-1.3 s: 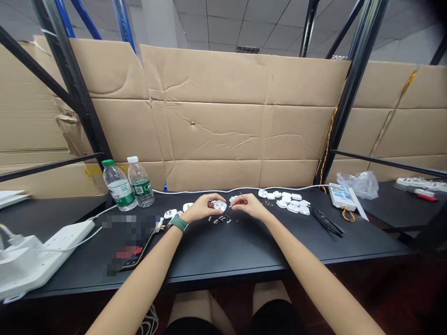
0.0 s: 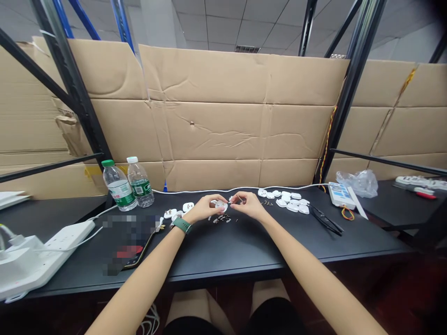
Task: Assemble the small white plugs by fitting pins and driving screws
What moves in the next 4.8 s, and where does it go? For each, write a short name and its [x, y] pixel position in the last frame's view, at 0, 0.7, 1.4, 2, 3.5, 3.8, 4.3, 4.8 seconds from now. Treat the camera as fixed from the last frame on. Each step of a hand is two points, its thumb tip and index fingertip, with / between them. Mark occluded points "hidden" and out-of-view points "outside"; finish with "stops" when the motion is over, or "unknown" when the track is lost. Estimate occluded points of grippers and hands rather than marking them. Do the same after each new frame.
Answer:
left hand: [226, 210]/[227, 204] [230, 205]/[227, 210] [230, 203]/[228, 209] [232, 206]/[230, 210] [225, 201]/[222, 198] [228, 201]/[224, 195] [233, 208]/[234, 198] [234, 207]/[234, 199]

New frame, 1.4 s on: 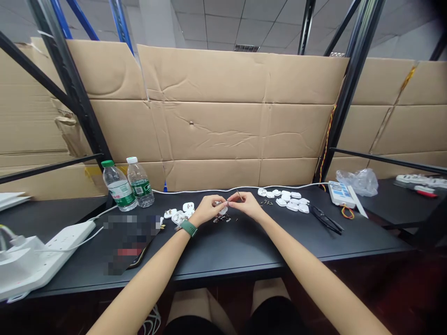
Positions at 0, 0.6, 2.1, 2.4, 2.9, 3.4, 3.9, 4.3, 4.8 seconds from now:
small purple-handled screwdriver: [241, 197] [244, 194] [242, 196] hidden hidden hidden hidden hidden [242, 187]
left hand: [230, 203]/[227, 208] [231, 205]/[229, 210] [225, 201]/[221, 197] [227, 201]/[224, 195] [233, 207]/[234, 198] [234, 207]/[234, 199] [233, 204]/[233, 200] [231, 201]/[231, 200] [226, 198]/[227, 196]
right hand: [227, 204]/[229, 203] [230, 206]/[231, 203] [230, 201]/[231, 200] [229, 203]/[229, 203] [230, 202]/[229, 202] [230, 201]/[229, 202] [230, 203]/[228, 203] [229, 202]/[230, 200] [242, 190]/[240, 189]

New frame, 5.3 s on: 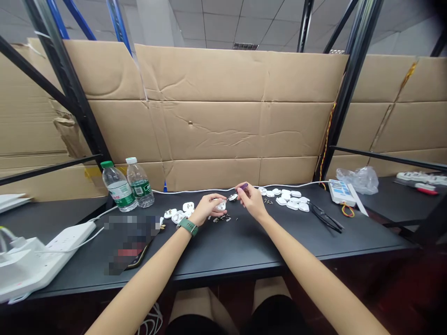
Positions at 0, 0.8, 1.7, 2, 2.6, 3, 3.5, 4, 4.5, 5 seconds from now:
small purple-handled screwdriver: [240, 187] [239, 190] [238, 198] [238, 196] [234, 197] [234, 195] [231, 196] [231, 198] [234, 197] [234, 213]
small white plug: [221, 206] [221, 206] [220, 207] [219, 205] [216, 202] [216, 202] [215, 201] [215, 201] [214, 201] [214, 198]
left hand: [227, 199]/[227, 199] [227, 200]/[227, 200] [225, 200]/[225, 201] [223, 199]/[224, 200] [219, 197]/[222, 197] [218, 196]/[221, 196] [217, 194]/[220, 191] stops
right hand: [239, 188]/[236, 190] [237, 191]/[234, 191] [232, 196]/[239, 204] [232, 194]/[238, 197] [232, 196]/[233, 199] [234, 196]/[234, 198] [233, 197]/[233, 204] [232, 194]/[236, 205] [236, 199]/[238, 203] [238, 221]/[236, 219]

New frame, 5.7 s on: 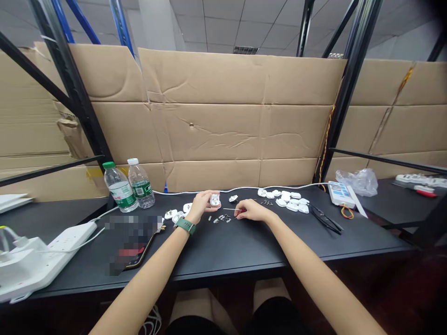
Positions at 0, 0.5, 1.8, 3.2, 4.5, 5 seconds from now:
small purple-handled screwdriver: [233, 209] [235, 212] [234, 194] [233, 194] hidden hidden
small white plug: [215, 200] [217, 201] [226, 207] [228, 208] [227, 210] [221, 203]
left hand: [215, 195]/[219, 193] [216, 199]/[220, 193] [230, 211]/[235, 200] [231, 211]/[233, 200] [232, 211]/[233, 200] [224, 204]/[227, 197]
right hand: [238, 218]/[236, 217] [239, 217]/[237, 219] [231, 204]/[230, 204] [232, 199]/[230, 200] [231, 203]/[231, 206] [230, 230]/[228, 227]

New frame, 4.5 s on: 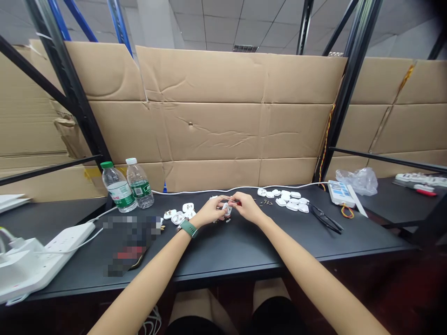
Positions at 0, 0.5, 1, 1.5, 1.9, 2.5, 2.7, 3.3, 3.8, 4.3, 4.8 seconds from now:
small white plug: [227, 209] [220, 202] [220, 201] [220, 201] [222, 202] [224, 206] [225, 207] [227, 209] [227, 209] [227, 210] [224, 204]
left hand: [232, 211]/[233, 200] [224, 204]/[226, 197] [224, 204]/[226, 196] [224, 205]/[226, 197] [228, 208]/[228, 198] [229, 211]/[232, 203] [229, 211]/[233, 204] [231, 211]/[233, 201] [231, 210]/[232, 202] [233, 210]/[233, 201] [230, 203]/[227, 200]
right hand: [230, 203]/[231, 205] [230, 230]/[228, 227] [230, 224]/[229, 225] [231, 206]/[225, 209] [230, 206]/[230, 207] [231, 204]/[229, 203] [229, 203]/[228, 204] [229, 205]/[229, 206] [232, 206]/[228, 206] [230, 205]/[230, 206] [241, 194]/[244, 187]

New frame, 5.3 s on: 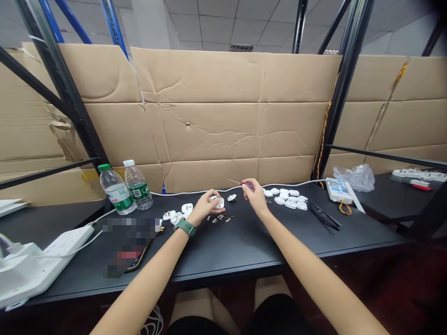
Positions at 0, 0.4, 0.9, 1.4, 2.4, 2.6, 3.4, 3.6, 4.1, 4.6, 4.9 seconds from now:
small purple-handled screwdriver: [243, 184] [239, 187] [237, 190] [236, 189] [235, 192] [235, 195] [230, 197] stops
left hand: [224, 198]/[220, 198] [224, 200]/[220, 199] [225, 201]/[221, 200] [224, 201]/[220, 200] [223, 202]/[220, 201] [221, 202]/[220, 201] [213, 198]/[216, 197] stops
right hand: [243, 184]/[241, 184] [237, 189]/[235, 189] [234, 191]/[233, 192] [235, 191]/[233, 191] [232, 195]/[231, 193] [230, 196]/[233, 198] [232, 196]/[232, 201] [231, 196]/[233, 206] [232, 197]/[230, 199] [232, 194]/[233, 205] [230, 199]/[234, 201]

